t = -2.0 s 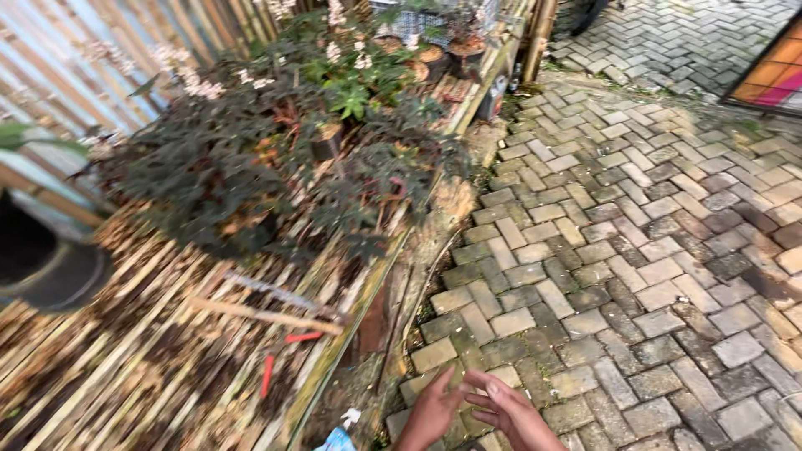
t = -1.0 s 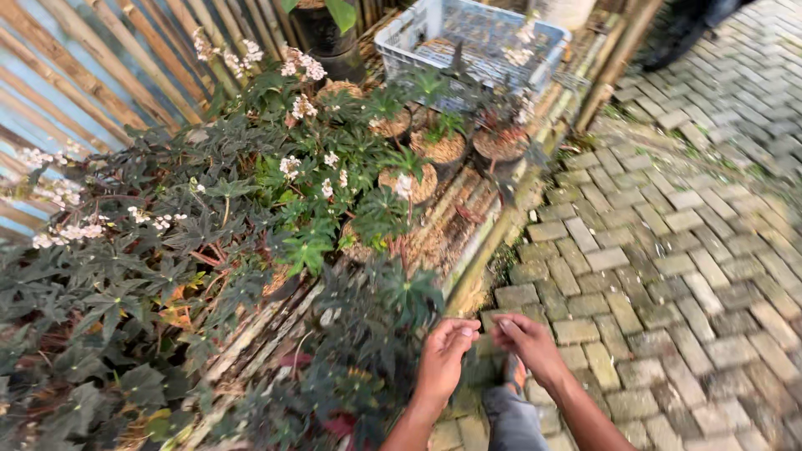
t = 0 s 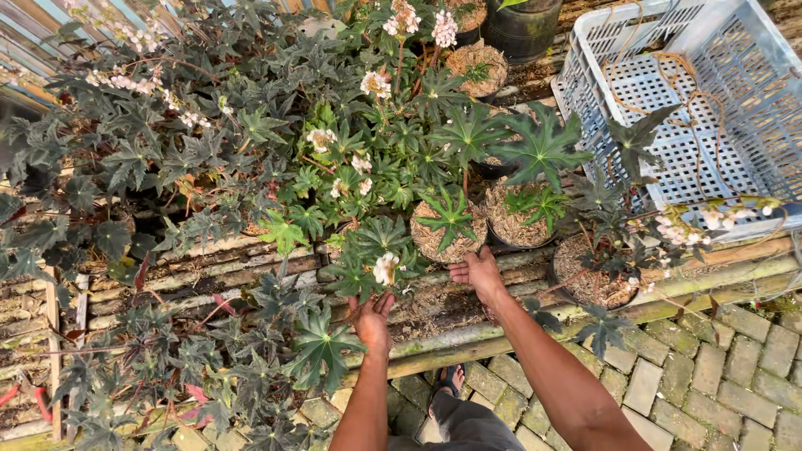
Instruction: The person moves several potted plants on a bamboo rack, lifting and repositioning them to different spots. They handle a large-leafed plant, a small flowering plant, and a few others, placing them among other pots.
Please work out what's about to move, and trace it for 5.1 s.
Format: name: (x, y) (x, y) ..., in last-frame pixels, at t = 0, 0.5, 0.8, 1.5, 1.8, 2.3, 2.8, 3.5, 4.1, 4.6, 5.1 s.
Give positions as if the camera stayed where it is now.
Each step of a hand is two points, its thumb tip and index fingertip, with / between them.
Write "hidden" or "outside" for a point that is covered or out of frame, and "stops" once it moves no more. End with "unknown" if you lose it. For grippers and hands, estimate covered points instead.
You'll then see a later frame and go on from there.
potted plant with large star-shaped leaves: (449, 229) (486, 284) (514, 295) (495, 307) (369, 342) outside outside outside outside outside outside
potted plant with pale pink flowers: (371, 261) (381, 250) (386, 266) (334, 358) outside outside outside outside outside outside outside
left hand: (368, 300)/(352, 285) (367, 276)/(358, 262) (386, 313)/(362, 289) (340, 399)/(336, 364) outside outside outside outside outside outside outside
right hand: (468, 252)/(475, 247) (523, 311)/(517, 301) (549, 324)/(551, 307) (543, 336)/(534, 335) (432, 357)/(422, 350) outside outside outside outside outside outside

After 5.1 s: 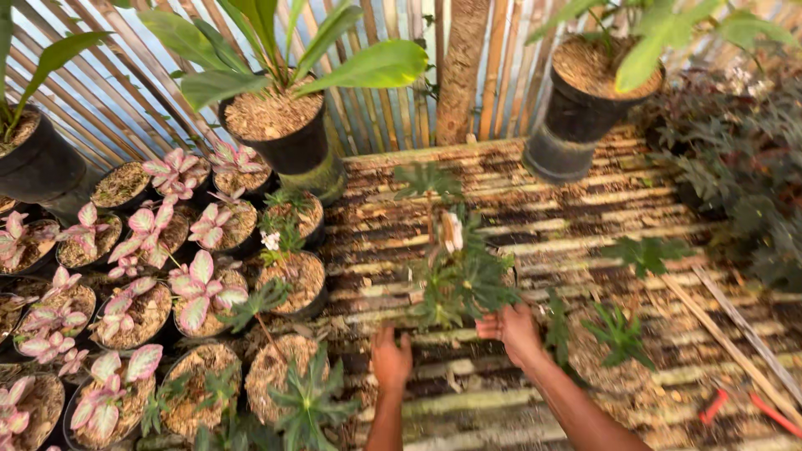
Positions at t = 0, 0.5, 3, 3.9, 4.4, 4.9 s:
potted plant with large star-shaped leaves: (610, 351) hidden hidden (612, 360) (607, 345) (467, 258)
potted plant with pale pink flowers: (469, 278) (386, 162) (367, 147) stops
right hand: (504, 300)/(494, 303) (406, 184)/(407, 186) (385, 164)/(400, 161) (614, 412)/(594, 415) (648, 396)/(633, 398) (503, 292)/(503, 286)

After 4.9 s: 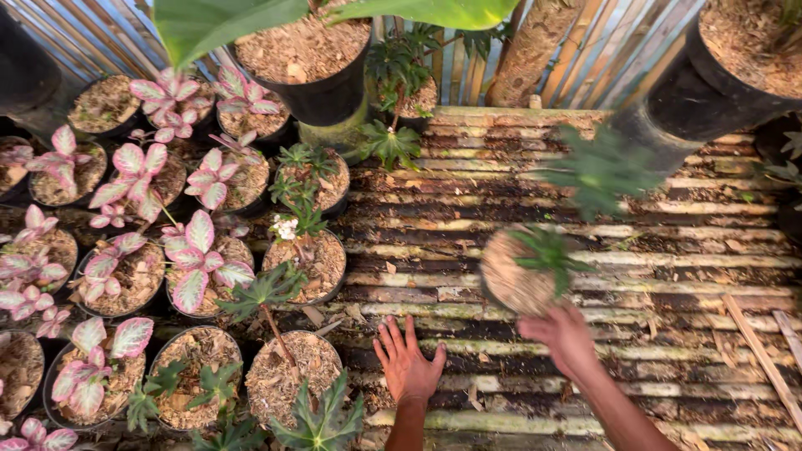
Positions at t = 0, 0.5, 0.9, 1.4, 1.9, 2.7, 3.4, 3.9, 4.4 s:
potted plant with large star-shaped leaves: (525, 271) (393, 175) (393, 172) (393, 171) (394, 159) (392, 164) hidden hidden hidden
left hand: (440, 344)/(404, 315) (439, 346)/(402, 316) (439, 346)/(403, 315) (438, 347)/(402, 317) (439, 346)/(404, 317) (488, 330)/(461, 302) (665, 435)/(658, 409) outside outside
right hand: (551, 306)/(548, 295) (408, 203)/(429, 204) (406, 201)/(422, 199) (405, 200)/(427, 200) (408, 192)/(430, 189) (533, 410)/(526, 399) outside outside outside

